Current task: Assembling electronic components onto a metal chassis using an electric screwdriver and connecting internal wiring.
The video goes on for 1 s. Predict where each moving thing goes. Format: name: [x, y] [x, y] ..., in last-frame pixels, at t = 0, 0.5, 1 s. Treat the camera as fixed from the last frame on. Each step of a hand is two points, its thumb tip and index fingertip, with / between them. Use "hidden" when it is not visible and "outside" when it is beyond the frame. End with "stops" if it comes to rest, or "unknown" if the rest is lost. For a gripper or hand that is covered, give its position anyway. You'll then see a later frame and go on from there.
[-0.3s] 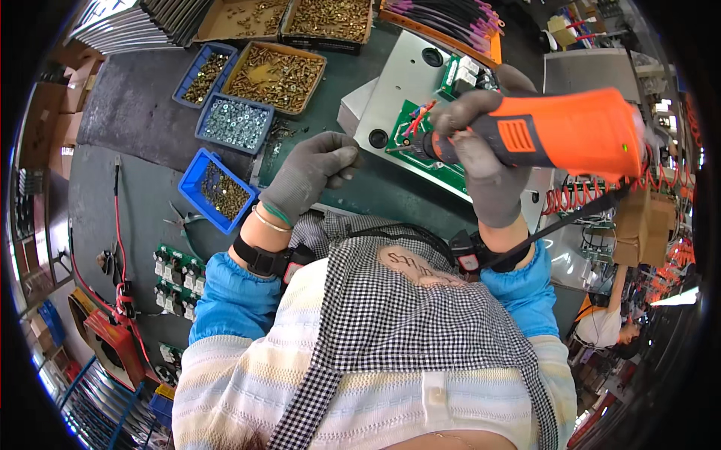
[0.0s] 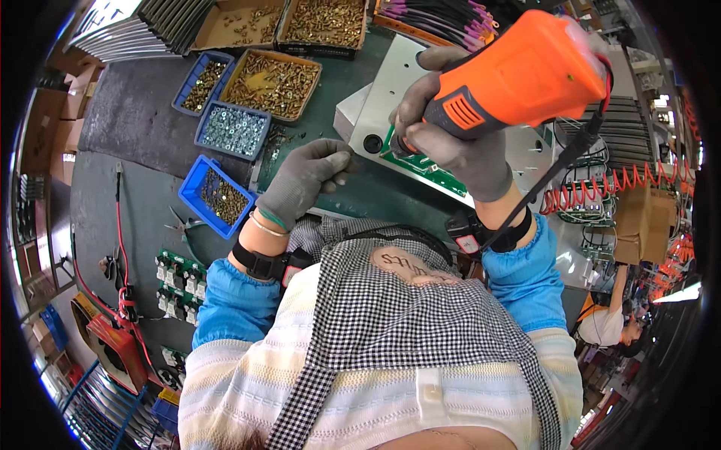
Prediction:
orange electric screwdriver: [501, 90] [592, 153] [601, 199]
left hand: [344, 155]/[351, 155] [399, 133]/[393, 154] [414, 131]/[412, 143]
right hand: [409, 140]/[419, 101] [541, 153]/[577, 96] [571, 179]/[581, 171]

